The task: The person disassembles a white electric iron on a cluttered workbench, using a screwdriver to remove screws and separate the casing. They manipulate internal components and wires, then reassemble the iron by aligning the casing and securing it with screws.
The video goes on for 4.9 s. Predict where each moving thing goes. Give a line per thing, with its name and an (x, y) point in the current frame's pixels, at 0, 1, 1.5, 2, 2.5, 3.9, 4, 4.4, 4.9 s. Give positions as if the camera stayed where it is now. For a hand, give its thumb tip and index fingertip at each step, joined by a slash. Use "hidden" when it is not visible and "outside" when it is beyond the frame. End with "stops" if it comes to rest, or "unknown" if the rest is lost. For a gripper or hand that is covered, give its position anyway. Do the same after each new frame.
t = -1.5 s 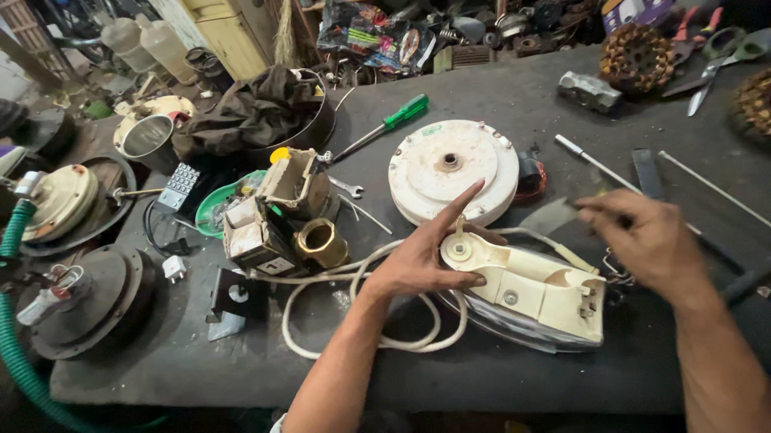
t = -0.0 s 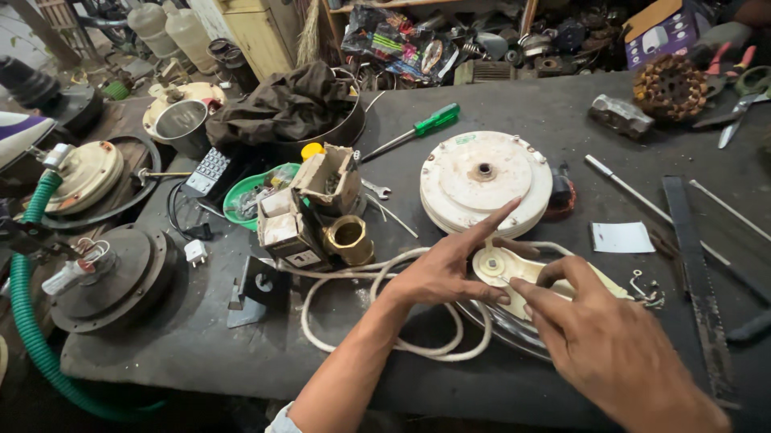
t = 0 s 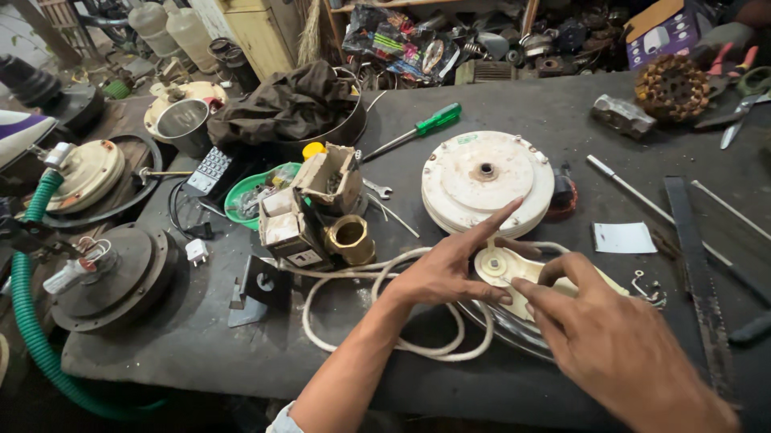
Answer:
white electric iron: (530, 295) (553, 298) (535, 303) (509, 300) (556, 306) (556, 306) (554, 306) (541, 305) (538, 305)
red and yellow screwdriver: hidden (535, 307) (586, 273) (505, 241) (680, 231) (725, 280) (746, 293) (600, 325) (576, 315)
cream plastic thermostat lever: (493, 262) (493, 262) (489, 252) (490, 254) (650, 238) (647, 276) stops
left hand: (504, 305)/(518, 198) (503, 297)/(521, 204) (484, 281)/(518, 196) (458, 259)/(512, 197) (512, 304)/(530, 214) (502, 310)/(526, 218) (504, 311)/(527, 218) (504, 314)/(534, 231) (501, 316)/(534, 235)
right hand: (536, 316)/(520, 283) (502, 311)/(498, 277) (578, 299)/(562, 268) (503, 266)/(495, 247) (664, 264)/(671, 240) (717, 296)/outside (726, 303)/outside (591, 339)/(628, 304) (571, 329)/(589, 290)

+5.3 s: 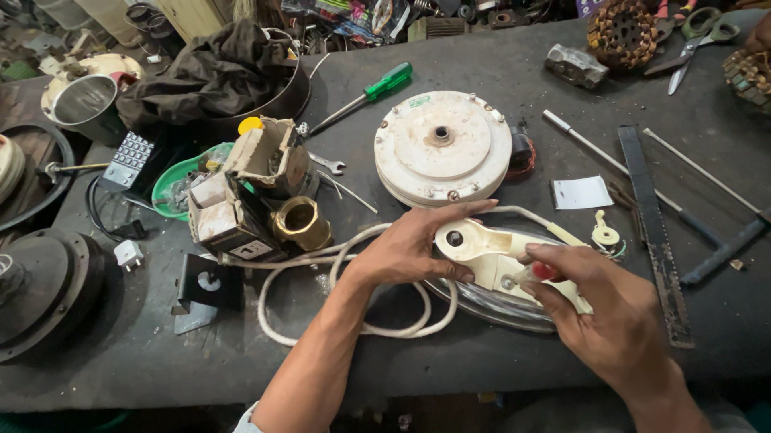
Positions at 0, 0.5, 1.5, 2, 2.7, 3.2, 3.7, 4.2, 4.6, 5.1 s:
red and yellow screwdriver: (537, 273) (528, 269) (519, 265) (518, 268) (533, 266) (532, 264) (549, 258) (565, 253) (576, 255) (587, 241)
right hand: (525, 288)/(539, 248) (546, 250)/(530, 257) (537, 255)/(520, 243) (540, 252)/(526, 243) (543, 261)/(527, 243) (545, 251)/(531, 242) (516, 273)/(509, 236) (519, 280)/(494, 232) (516, 280)/(498, 228) (515, 288)/(486, 249)

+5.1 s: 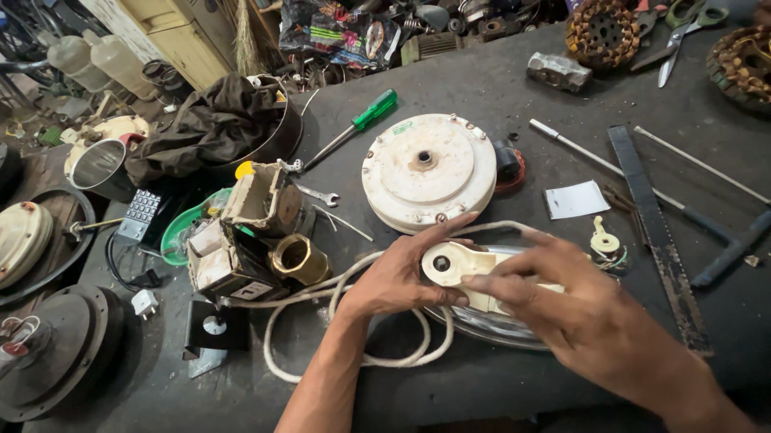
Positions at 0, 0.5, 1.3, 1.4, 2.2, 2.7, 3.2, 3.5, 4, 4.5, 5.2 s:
white electric iron: (494, 291) (511, 293) (512, 293) (511, 293) (512, 294) (509, 293) (507, 293) (507, 292) (505, 292) (504, 293) (501, 321)
red and yellow screwdriver: (564, 262) (572, 246) (540, 229) (540, 228) (530, 230) (518, 236) (509, 239) (509, 239) (509, 238) (508, 237) (512, 268)
left hand: (462, 309)/(473, 215) (463, 312)/(477, 218) (467, 311)/(478, 219) (466, 311)/(478, 219) (467, 310)/(478, 219) (467, 309)/(476, 219) (463, 308)/(477, 221) (462, 305)/(474, 220) (460, 307)/(475, 219) (464, 303)/(478, 219) (460, 313)/(492, 228)
right hand: (503, 313)/(466, 277) (580, 263)/(593, 199) (533, 245)/(530, 185) (532, 246)/(532, 185) (519, 252)/(519, 192) (517, 224)/(508, 209) (531, 226)/(503, 222) (513, 224)/(503, 230) (538, 214)/(538, 224) (517, 204)/(495, 204) (530, 230)/(518, 238)

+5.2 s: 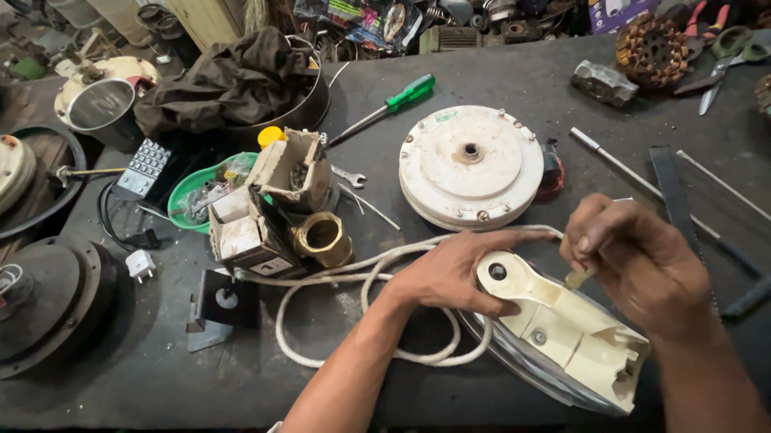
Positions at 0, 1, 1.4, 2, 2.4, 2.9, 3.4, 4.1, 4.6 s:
right hand: (601, 238)/(594, 245) (626, 283)/(606, 289) (649, 254)/(642, 283) (634, 264)/(623, 261) (643, 248)/(631, 271) (627, 265)/(623, 260) (632, 270)/(629, 263) (628, 265)/(611, 250) (646, 264)/(651, 260)

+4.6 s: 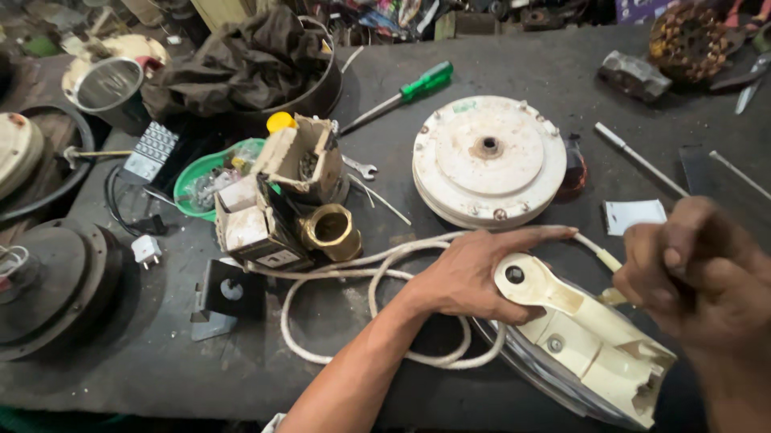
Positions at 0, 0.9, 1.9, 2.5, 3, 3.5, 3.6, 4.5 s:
red and yellow screwdriver: (612, 296) (619, 299) (625, 289) (625, 296) (640, 281) (633, 289) (634, 288) (620, 300)
right hand: (682, 276)/(687, 272) (673, 273)/(678, 265) (616, 309)/(604, 264) (625, 307)/(617, 272) (625, 308)/(625, 261) (609, 319)/(623, 263) (618, 308)/(626, 254) (630, 318)/(607, 279)

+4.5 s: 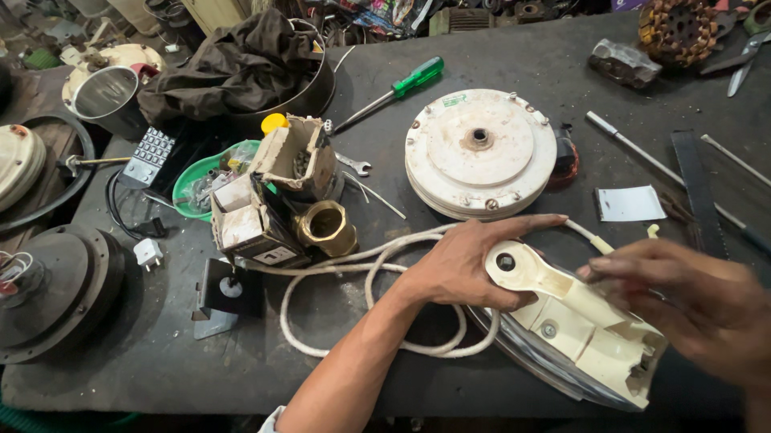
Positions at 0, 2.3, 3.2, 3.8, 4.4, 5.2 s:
red and yellow screwdriver: (608, 284) hidden (642, 283) (638, 285) (626, 261) (615, 264)
left hand: (519, 304)/(564, 216) (510, 298)/(525, 232) (528, 312)/(569, 224) (526, 313)/(568, 225) (525, 311)/(566, 220) (522, 312)/(556, 203)
right hand: (619, 302)/(594, 264) (436, 251)/(417, 224) (625, 301)/(625, 244) (629, 312)/(624, 261) (603, 289)/(598, 224) (584, 300)/(572, 216)

